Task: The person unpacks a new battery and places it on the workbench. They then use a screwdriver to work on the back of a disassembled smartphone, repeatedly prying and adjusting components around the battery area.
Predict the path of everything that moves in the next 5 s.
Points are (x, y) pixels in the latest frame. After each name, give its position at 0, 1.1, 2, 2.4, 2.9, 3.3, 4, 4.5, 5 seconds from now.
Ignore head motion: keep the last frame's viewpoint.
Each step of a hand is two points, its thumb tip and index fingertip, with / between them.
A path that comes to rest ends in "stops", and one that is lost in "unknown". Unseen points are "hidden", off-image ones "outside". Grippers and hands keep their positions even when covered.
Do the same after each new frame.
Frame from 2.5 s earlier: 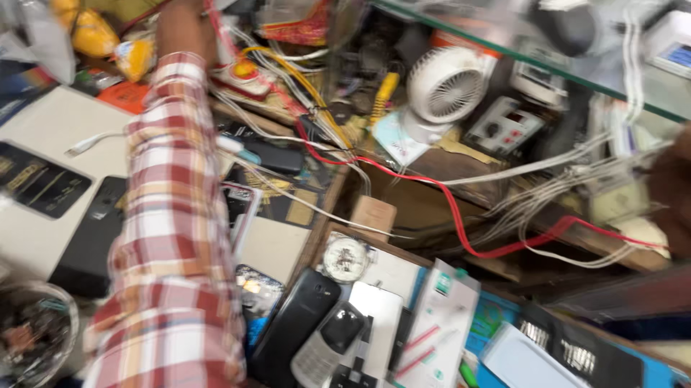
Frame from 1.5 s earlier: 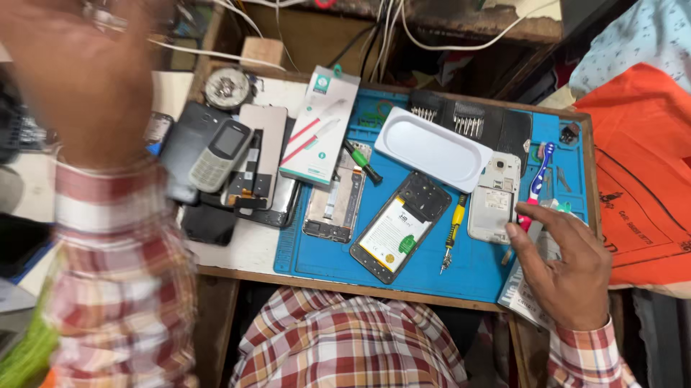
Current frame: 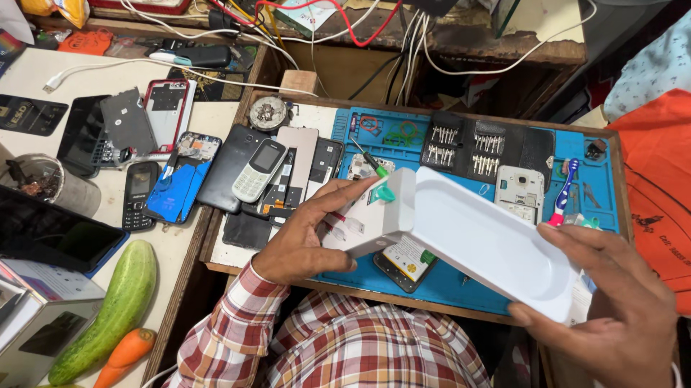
white and teal box with red cable picture: (362, 216) (374, 269) (351, 285) (360, 306) (357, 332) (367, 312) (395, 304) (402, 299) (372, 280)
white plastic tray: (491, 246) (483, 274) (500, 337) (492, 342) (510, 362) (448, 338) (439, 322) (444, 315) (505, 276)
left hand: (345, 270)/(377, 181) (365, 309)/(377, 225) (354, 312)/(364, 253) (353, 339)/(374, 262) (326, 380)/(393, 271) (327, 338)/(417, 261) (367, 361)/(422, 233) (389, 350)/(425, 224) (363, 338)/(392, 218)
right hand: (516, 307)/(550, 235) (523, 316)/(514, 245) (575, 346)/(554, 311) (572, 328)/(531, 290) outside/(501, 310) (477, 345)/(408, 306) (458, 367)/(433, 246) (464, 363)/(442, 247) (549, 318)/(547, 215)

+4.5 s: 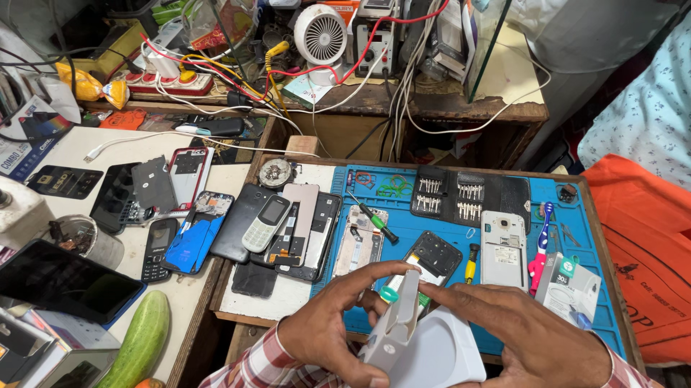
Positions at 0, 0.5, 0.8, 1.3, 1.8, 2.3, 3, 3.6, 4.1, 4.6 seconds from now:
white and teal box with red cable picture: (391, 329) (366, 316) (361, 304) (346, 224) (443, 193) (455, 201) (503, 98) (469, 100) stops
white plastic tray: (441, 354) (491, 311) (499, 284) (594, 152) (493, 169) (474, 184) (516, 77) hidden hidden hidden
white 30W charger box: (569, 291) (569, 291) (569, 291) (569, 291) (569, 291) (569, 291) (569, 291) (569, 291) (568, 283) (577, 273)
left hand: (384, 383)/(412, 265) (362, 378)/(382, 260) (357, 363)/(373, 250) (376, 227)/(336, 144) (443, 162)/(403, 114) (454, 163)/(435, 132) (299, 162)/(284, 137) (339, 200)/(329, 170) (325, 253)/(316, 232) (321, 270)/(316, 272)
right hand: outside/(431, 286) (535, 348)/(518, 250) (551, 329)/(575, 233) (607, 194)/(613, 189) (487, 220)/(507, 198) (474, 217)/(498, 181) (531, 82)/(545, 75) (521, 277)/(547, 220) (548, 288)/(558, 251) (472, 294)/(476, 288)

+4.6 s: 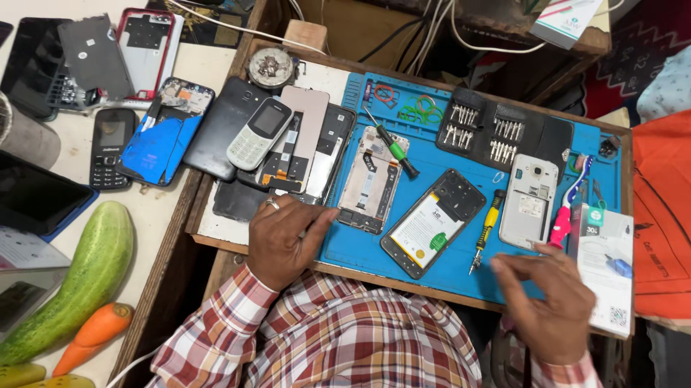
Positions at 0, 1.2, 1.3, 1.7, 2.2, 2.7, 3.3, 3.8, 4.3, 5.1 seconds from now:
green and black screwdriver: (394, 149) (569, 235) (572, 247) (521, 252) (550, 246) (589, 232) (586, 213) (518, 209) (499, 208) (499, 208)
yellow and black screwdriver: (489, 224) (489, 224) (489, 224) (489, 224) (489, 224) (489, 224) (489, 224) (489, 224) (524, 215) (528, 228)
black smartphone with exposed white battery: (433, 223) (433, 223) (433, 223) (448, 219) (442, 203) stops
left hand: (334, 213)/(327, 214) (412, 281)/(409, 252) (414, 283)/(409, 259) (423, 280)/(407, 258) (433, 271)/(414, 251) (430, 274)/(417, 259) (429, 274)/(417, 256) (429, 274)/(418, 256) (465, 283)/(457, 251) (474, 268)/(468, 268)
right hand: (497, 263)/(504, 257) (601, 225)/(594, 213) (596, 216)/(589, 212) (497, 250)/(501, 238) (523, 234)/(529, 227) (625, 226)/(585, 225) (592, 220)/(587, 209) (501, 218)/(522, 215) (519, 217)/(522, 212) (519, 239)/(568, 192)

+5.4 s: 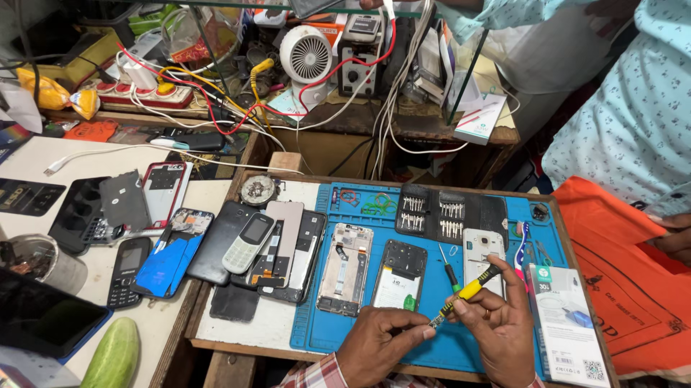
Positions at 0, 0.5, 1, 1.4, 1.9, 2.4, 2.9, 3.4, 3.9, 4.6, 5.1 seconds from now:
yellow and black screwdriver: (468, 292) (513, 274) (528, 263) (525, 265) (441, 275) (441, 276) (440, 277) (440, 279) (436, 281) stops
black smartphone with exposed white battery: (399, 280) (404, 286) (408, 283) (415, 274) (406, 275) (414, 287) (414, 288) (415, 298) (407, 291) stops
left hand: (430, 333)/(430, 334) (421, 317)/(400, 270) (410, 331)/(409, 237) (411, 327)/(387, 223) (416, 312)/(367, 234) (386, 295)/(384, 258) (386, 294)/(384, 258) (386, 293)/(389, 266) (376, 284)/(380, 263) stops
right hand: (461, 304)/(491, 257) (504, 283)/(555, 251) (521, 270)/(581, 249) (524, 276)/(568, 244) (437, 299)/(423, 305) (444, 296)/(432, 302) (444, 296)/(431, 300) (446, 297)/(436, 308) (441, 295)/(433, 312) (437, 299)/(431, 310) (434, 301)/(428, 310)

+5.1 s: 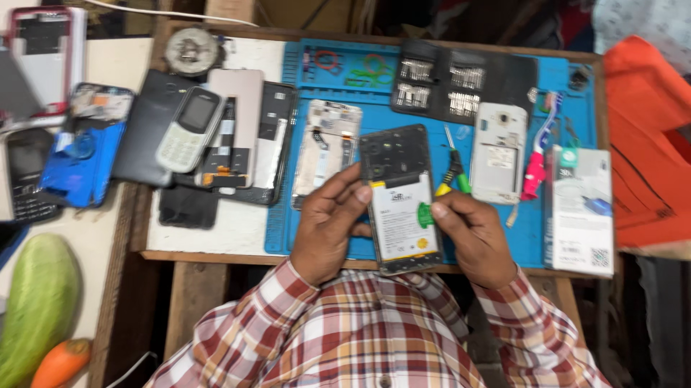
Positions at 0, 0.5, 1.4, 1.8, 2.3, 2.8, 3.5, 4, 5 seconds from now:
yellow and black screwdriver: (444, 189) (446, 189) (467, 176) (509, 180) (523, 197) (479, 193) (458, 189) (457, 188) (452, 191)
black smartphone with exposed white battery: (402, 199) (400, 204) (426, 181) (381, 144) (380, 141) (393, 152) (407, 167) (405, 167) (396, 164)
left hand: (364, 191)/(372, 162) (363, 192)/(373, 163) (394, 222)/(393, 173) (366, 191)/(354, 148) (365, 189)/(356, 148) (371, 198)/(366, 156) (381, 208)/(375, 165) (381, 207)/(375, 167) (375, 201)/(369, 164)
right hand: (437, 209)/(428, 217) (432, 210)/(424, 216) (461, 191)/(448, 194) (476, 191)/(477, 174) (489, 200)/(492, 192) (453, 203)/(451, 193) (427, 213)/(434, 202) (430, 211)/(432, 203) (435, 208)/(429, 206)

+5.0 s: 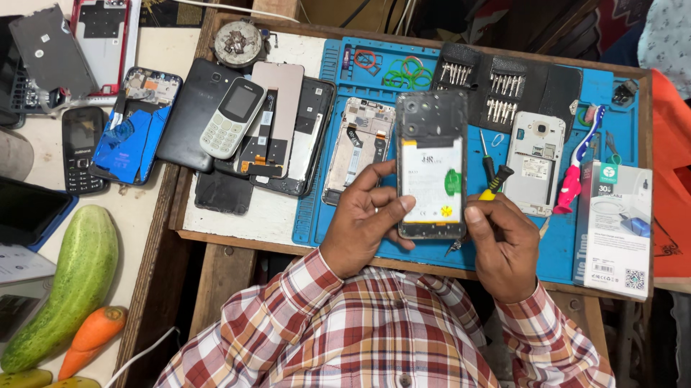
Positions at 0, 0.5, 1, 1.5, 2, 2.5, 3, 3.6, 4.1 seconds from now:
yellow and black screwdriver: (487, 196) (485, 197) (483, 196) (486, 196) (486, 197) (510, 189) (531, 182) (504, 182) (559, 190)
black smartphone with exposed white battery: (432, 165) (425, 155) (424, 155) (427, 158) (429, 159) (445, 200) (454, 216) (448, 215) (428, 171)
left hand: (409, 200)/(404, 163) (404, 196)/(398, 157) (405, 199)/(397, 157) (409, 203)/(400, 162) (409, 202)/(400, 160) (408, 216)/(420, 183) (419, 225)/(431, 205) (431, 228)/(425, 215) (412, 204)/(406, 168)
right hand: (468, 211)/(461, 209) (464, 215)/(460, 209) (461, 214)/(459, 207) (454, 220)/(460, 208) (456, 221)/(460, 209) (500, 204)/(484, 198) (519, 200)/(504, 200) (480, 213)/(478, 207) (545, 206)/(577, 185)

